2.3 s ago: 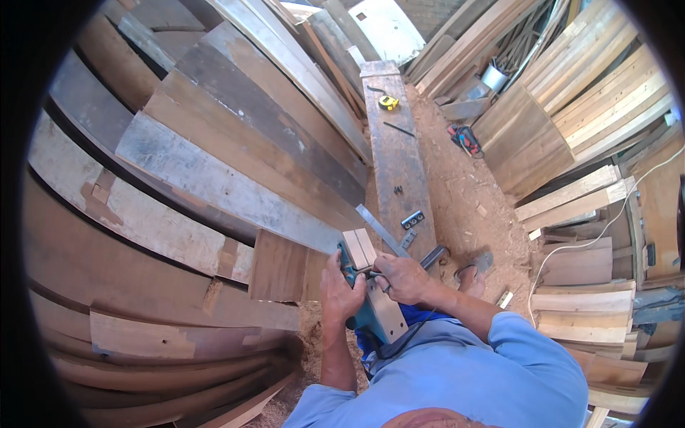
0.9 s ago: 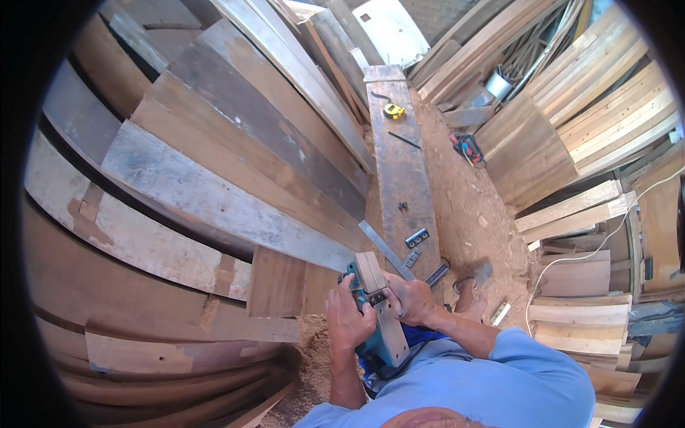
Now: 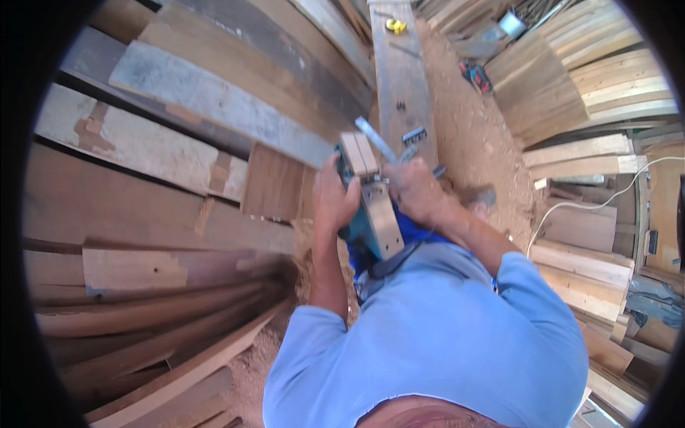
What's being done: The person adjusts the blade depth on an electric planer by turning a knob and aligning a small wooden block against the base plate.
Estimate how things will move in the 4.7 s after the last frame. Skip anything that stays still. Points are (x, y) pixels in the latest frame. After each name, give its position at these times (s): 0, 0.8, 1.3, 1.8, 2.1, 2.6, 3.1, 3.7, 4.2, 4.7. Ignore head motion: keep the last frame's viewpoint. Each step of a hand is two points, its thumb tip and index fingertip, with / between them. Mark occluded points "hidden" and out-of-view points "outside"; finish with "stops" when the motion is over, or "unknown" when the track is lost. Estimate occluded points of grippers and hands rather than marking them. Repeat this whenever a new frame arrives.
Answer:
metal T-handle socket wrench: hidden (363, 176) (366, 178) (370, 175) (377, 181) (369, 174) (370, 174) (376, 180) hidden hidden
left hand: (353, 181)/(334, 155) (349, 176)/(336, 152) (365, 183)/(348, 152) (369, 183)/(348, 151) (364, 182)/(339, 151) (360, 181)/(338, 149) (365, 184)/(344, 152) (362, 182)/(341, 153) (360, 182)/(340, 152) (362, 192)/(344, 156)
right hand: (392, 189)/(387, 182) (380, 187)/(376, 182) (373, 179)/(381, 180) (378, 177)/(384, 178) (389, 188)/(387, 179) (390, 186)/(384, 181) (376, 177)/(383, 178) (387, 185)/(386, 176) (385, 184)/(383, 175) (385, 181)/(379, 165)

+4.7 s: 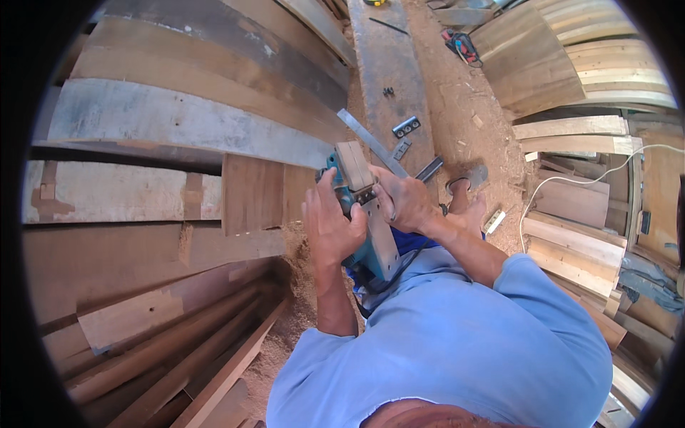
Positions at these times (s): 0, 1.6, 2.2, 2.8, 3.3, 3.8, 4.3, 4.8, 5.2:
teal electric planer: (364, 212) (350, 208) stops
left hand: (353, 206)/(329, 168) (332, 194)/(304, 163) (326, 191)/(299, 163) stops
right hand: (378, 188)/(369, 170) (392, 146)/(411, 131) (392, 150)/(414, 131) (411, 142)/(419, 132) (408, 145)/(415, 137) (407, 138)/(411, 131) (415, 140)/(418, 134) (407, 145)/(414, 136) (416, 144)/(419, 139)

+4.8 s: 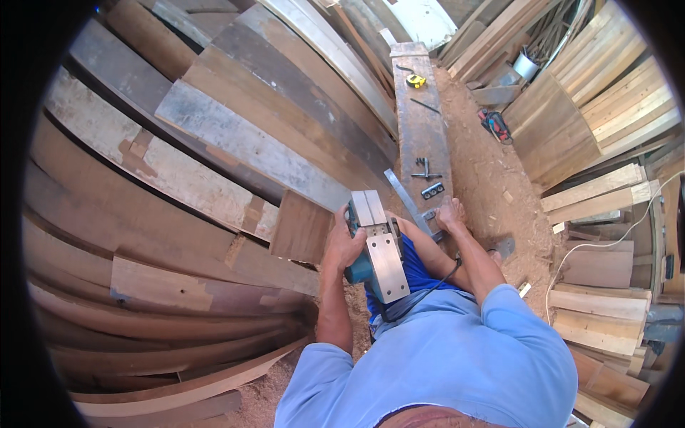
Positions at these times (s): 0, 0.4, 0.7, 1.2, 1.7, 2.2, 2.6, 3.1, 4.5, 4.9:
flat slotted planer blade: (430, 214) (432, 215) (442, 213) (439, 200) (375, 227) (376, 233) (378, 240) (390, 228) (380, 228) (374, 233)
left hand: (361, 228)/(345, 206) (362, 228)/(345, 204) (361, 228)/(345, 204) (356, 229)/(339, 209) (381, 245)/(375, 229) (363, 234)/(370, 233) (360, 231)/(365, 238) (345, 228)/(341, 220) (351, 226)/(349, 218) (349, 227)/(348, 219)
right hand: (437, 210)/(444, 203) (445, 210)/(448, 206) (454, 207)/(458, 204) (453, 196)/(453, 193) (381, 245)/(383, 238) (391, 228)/(395, 222) (391, 239)/(387, 236) (403, 227)/(401, 227) (396, 224)/(399, 224) (392, 226)/(394, 227)

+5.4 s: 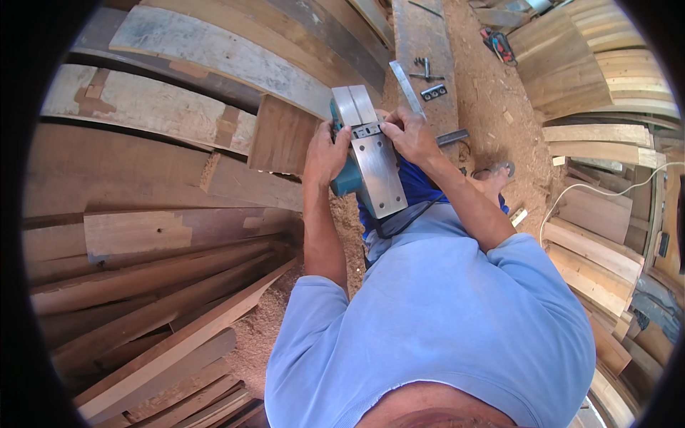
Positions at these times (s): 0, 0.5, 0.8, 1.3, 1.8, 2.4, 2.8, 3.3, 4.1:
left hand: (345, 127)/(337, 123) (348, 132)/(336, 122) (344, 140)/(337, 122) (343, 139)/(336, 121) (343, 139)/(338, 122) (346, 132)/(336, 124) (345, 135)/(334, 123) (341, 135)/(333, 128) (340, 145)/(332, 134)
right hand: (383, 126)/(388, 127) (382, 130)/(388, 127) (384, 130)/(386, 128) (384, 132)/(386, 132) (383, 132)/(385, 132) (382, 134)/(384, 131) (382, 133)/(382, 131) (379, 140)/(373, 135) (427, 103)/(448, 94)

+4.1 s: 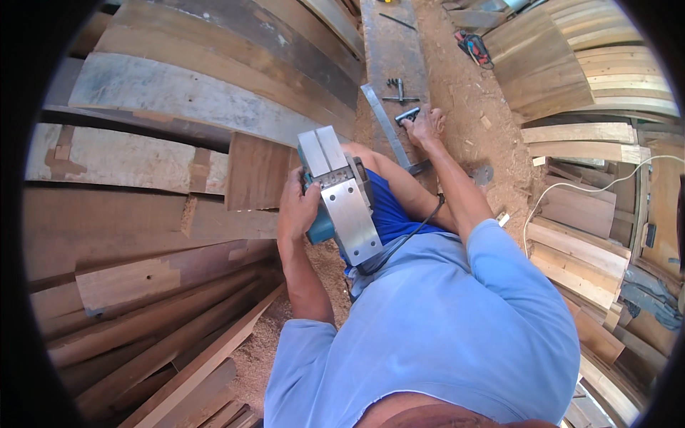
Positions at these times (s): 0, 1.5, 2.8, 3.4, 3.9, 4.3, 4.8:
dark three-hole blade clamp plate: (408, 116) (340, 195) (338, 174) stops
small dark bolt: (394, 81) (394, 81) (394, 81) (394, 81) (397, 81) (409, 80) (357, 173)
left hand: (315, 184)/(307, 170) (327, 187)/(299, 153) (322, 171)/(311, 161) (323, 179)/(309, 167) (325, 182)/(309, 172) (324, 179)/(309, 170) (325, 174)/(305, 169)
right hand: (403, 121)/(425, 110) (350, 205)/(342, 190) (351, 181)/(343, 175) (397, 89)/(400, 83) (397, 79)/(399, 78) (409, 80)/(409, 83) (363, 169)/(359, 162)

